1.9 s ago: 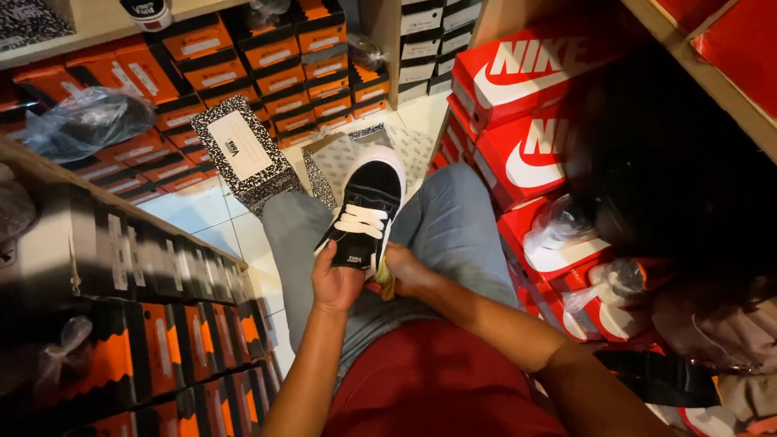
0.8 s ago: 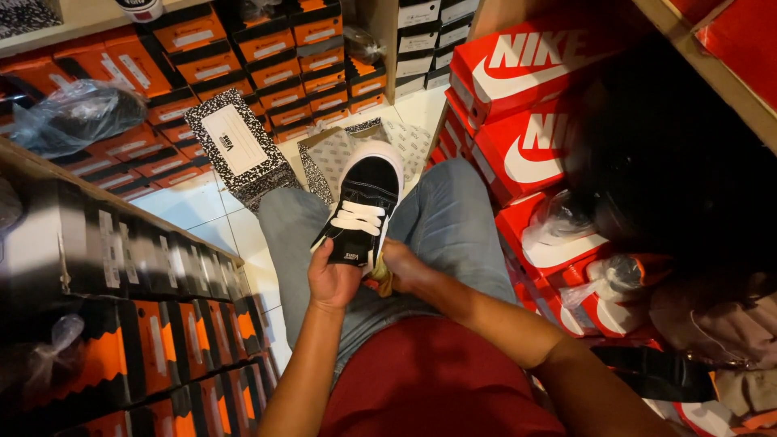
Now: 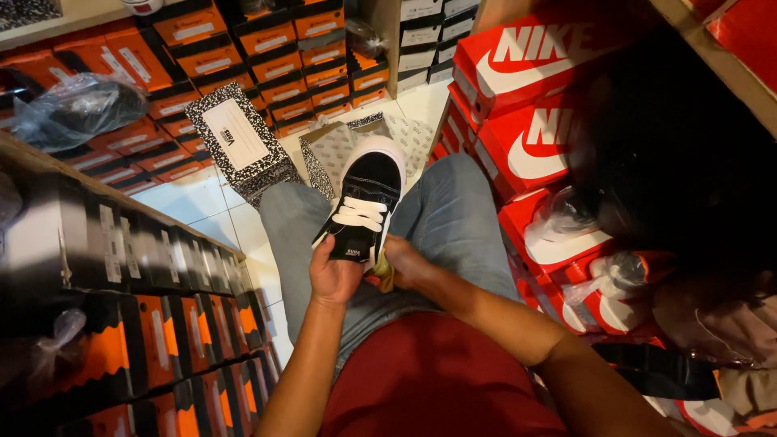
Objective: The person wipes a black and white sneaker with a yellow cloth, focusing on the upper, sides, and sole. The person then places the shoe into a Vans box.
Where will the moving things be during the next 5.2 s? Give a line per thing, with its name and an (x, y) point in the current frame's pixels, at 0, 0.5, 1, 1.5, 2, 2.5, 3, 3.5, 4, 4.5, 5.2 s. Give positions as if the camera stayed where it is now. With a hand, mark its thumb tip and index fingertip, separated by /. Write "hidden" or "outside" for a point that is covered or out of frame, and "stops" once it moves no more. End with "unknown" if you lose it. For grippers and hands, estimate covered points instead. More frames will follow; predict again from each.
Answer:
black and white sneaker with orange tag: (364, 203) (365, 203) (354, 208) (389, 229) (390, 222) (363, 210) (309, 222) (295, 221) (286, 224) (289, 216) (358, 249)
yellow cloth: (384, 273) (384, 272) (453, 172) (463, 160) (469, 188) (388, 153) (322, 172) (319, 206) (329, 268) (322, 262) (420, 216)
left hand: (329, 229)/(348, 207) (331, 228)/(351, 207) (407, 226)/(387, 216) (421, 242)/(408, 222) (412, 255)/(406, 228) (330, 241)/(349, 226) (282, 243)/(299, 222) (262, 240)/(275, 226) (249, 249)/(264, 234) (258, 244)/(273, 230) (385, 301)/(397, 293)
right hand: (371, 239)/(363, 244) (368, 238)/(359, 240) (487, 151)/(479, 143) (472, 143)/(456, 147) (487, 127)/(477, 138) (384, 159)/(380, 135) (329, 179)/(320, 158) (326, 219)/(314, 198) (338, 284)/(314, 279) (333, 278)/(308, 266) (429, 239)/(418, 218)

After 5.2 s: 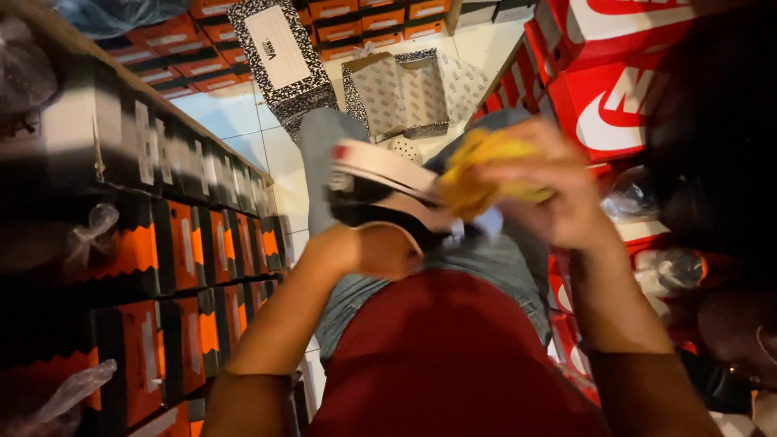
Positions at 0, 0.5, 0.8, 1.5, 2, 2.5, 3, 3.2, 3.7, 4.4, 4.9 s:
black and white sneaker with orange tag: (401, 194) (468, 228) (508, 204) (463, 177) (469, 190) (480, 192) (471, 185) (513, 175) (500, 217) (467, 212) (463, 208)
yellow cloth: (486, 170) (486, 158) (538, 129) (506, 215) (506, 168) (505, 179) (540, 231) (603, 154) (545, 180) (556, 156) (483, 225)
left hand: (420, 253)/(433, 248) (449, 273)/(436, 263) (508, 242)/(490, 212) (443, 179)/(449, 155) (460, 182)/(460, 167) (471, 153)/(471, 163) (466, 162)/(445, 180) (506, 200)/(473, 206) (504, 196)/(478, 231) (434, 217)/(422, 232) (438, 225)/(438, 225)
right hand: (489, 197)/(484, 172) (485, 166)/(463, 149) (544, 111)/(530, 112) (491, 231)/(475, 205) (501, 190)/(491, 158) (500, 192)/(490, 153) (535, 227)/(508, 202) (597, 152)/(581, 120) (529, 151)/(529, 135) (557, 123)/(564, 108) (481, 249)/(448, 231)

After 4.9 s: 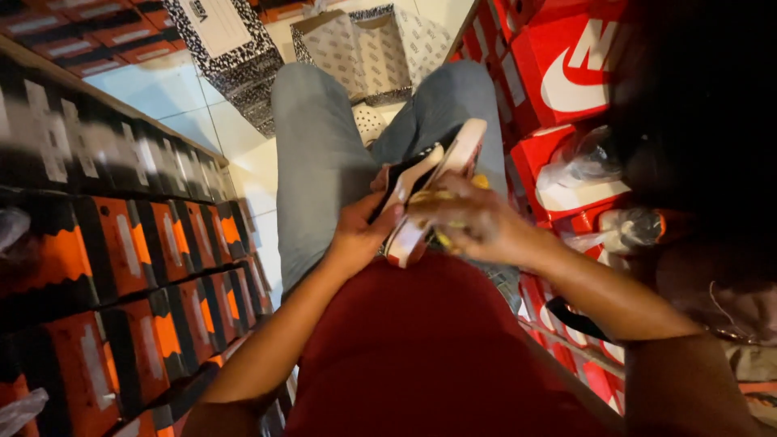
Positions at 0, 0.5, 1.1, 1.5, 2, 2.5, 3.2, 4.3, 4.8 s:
black and white sneaker with orange tag: (427, 185) (433, 193) (434, 194) (443, 139) (481, 175) (482, 185) (394, 139) (377, 93) (394, 123)
yellow cloth: (447, 204) (492, 171) (485, 158) (538, 136) (543, 72) (524, 82) outside outside outside
left hand: (403, 204)/(403, 203) (413, 212)/(409, 203) (428, 206)/(411, 219) (425, 215)/(387, 228) (453, 261)/(418, 264) (448, 269)/(423, 260) (389, 206)/(384, 200) (402, 164)/(392, 163) (426, 197)/(418, 184)
right hand: (446, 231)/(411, 213) (492, 141)/(485, 130) (476, 152)/(478, 133) (567, 96)/(565, 82) (545, 56)/(537, 47) (501, 60)/(492, 60) outside (425, 113)/(429, 78) (402, 155)/(425, 125)

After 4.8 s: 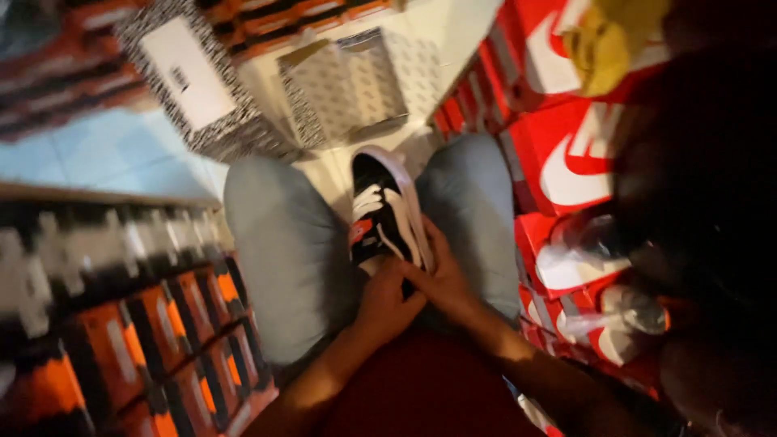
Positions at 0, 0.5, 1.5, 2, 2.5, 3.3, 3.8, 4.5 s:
black and white sneaker with orange tag: (387, 218) (377, 213) (383, 194) (297, 36) outside outside hidden hidden
black and white sneaker: hidden hidden outside outside outside outside (286, 106) (381, 299)
left hand: (422, 287)/(413, 272) (423, 263)/(415, 263) outside outside (112, 20)/(100, 40) (146, 29)/(148, 33) (299, 204)/(305, 210) (383, 294)/(399, 275)
right hand: (396, 256)/(420, 212) (397, 242)/(419, 211) (399, 220)/(401, 196) (350, 50)/(342, 53) outside (161, 7)/outside (317, 151)/(323, 88) (409, 304)/(401, 295)

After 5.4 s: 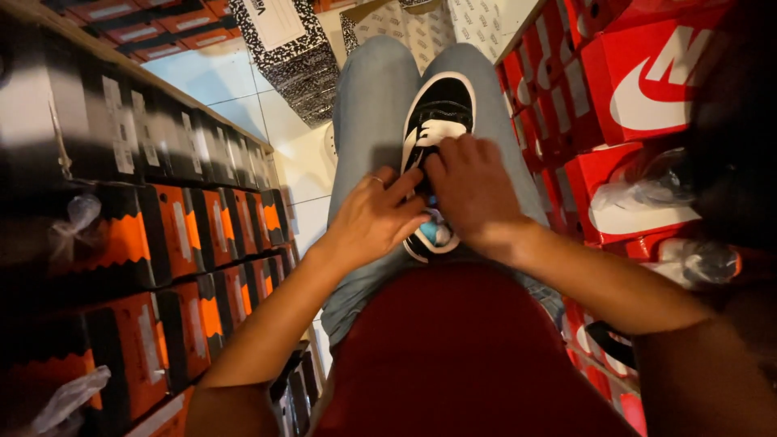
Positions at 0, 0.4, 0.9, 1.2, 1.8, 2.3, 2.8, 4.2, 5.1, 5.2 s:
black and white sneaker: (437, 158) (441, 166) (447, 169) (456, 167) (448, 167) (445, 164) (452, 163) (444, 155) (445, 168) (443, 164)
left hand: (430, 217)/(417, 208) (434, 215)/(421, 192) (428, 212)/(426, 209) (445, 177)/(443, 180) (444, 169)/(447, 170) (444, 146)/(437, 143) (430, 188)/(461, 136) (444, 159)/(470, 155) (425, 170)/(449, 194) (423, 170)/(449, 196)
right hand: (435, 185)/(439, 165) (456, 193)/(450, 145) (457, 194)/(457, 145) (483, 199)/(471, 170) (477, 197)/(472, 195) (465, 193)/(452, 199) (489, 217)/(471, 202) (417, 201)/(426, 206) (444, 279)/(427, 237) (485, 243)/(471, 230)

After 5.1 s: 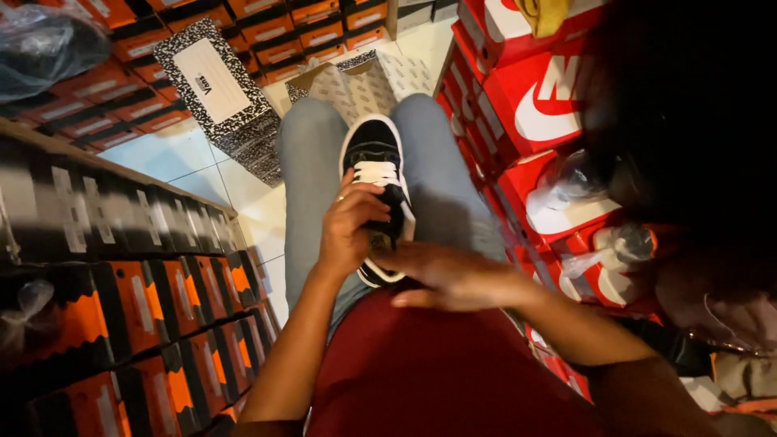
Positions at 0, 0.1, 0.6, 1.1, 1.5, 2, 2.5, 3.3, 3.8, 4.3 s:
black and white sneaker: (376, 197) (372, 193) (466, 191) (517, 216) (538, 283) (485, 294) (383, 196) (437, 201) (433, 193) (451, 189)
left hand: (365, 203)/(390, 220) (361, 202)/(387, 221) (408, 229)/(449, 231) (415, 171)/(454, 178) (440, 227)/(459, 206) (417, 230)/(435, 217) (426, 245)/(389, 251) (433, 244)/(441, 237) (459, 243)/(431, 224) (472, 236)/(376, 160)
right hand: (395, 296)/(376, 261) (425, 257)/(412, 248) (529, 152)/(473, 122) (531, 261)/(591, 161) (613, 234)/(542, 202) (518, 315)/(505, 263) (483, 199)/(464, 144) (477, 180)/(441, 188) (456, 203)/(441, 183) (493, 192)/(457, 184)

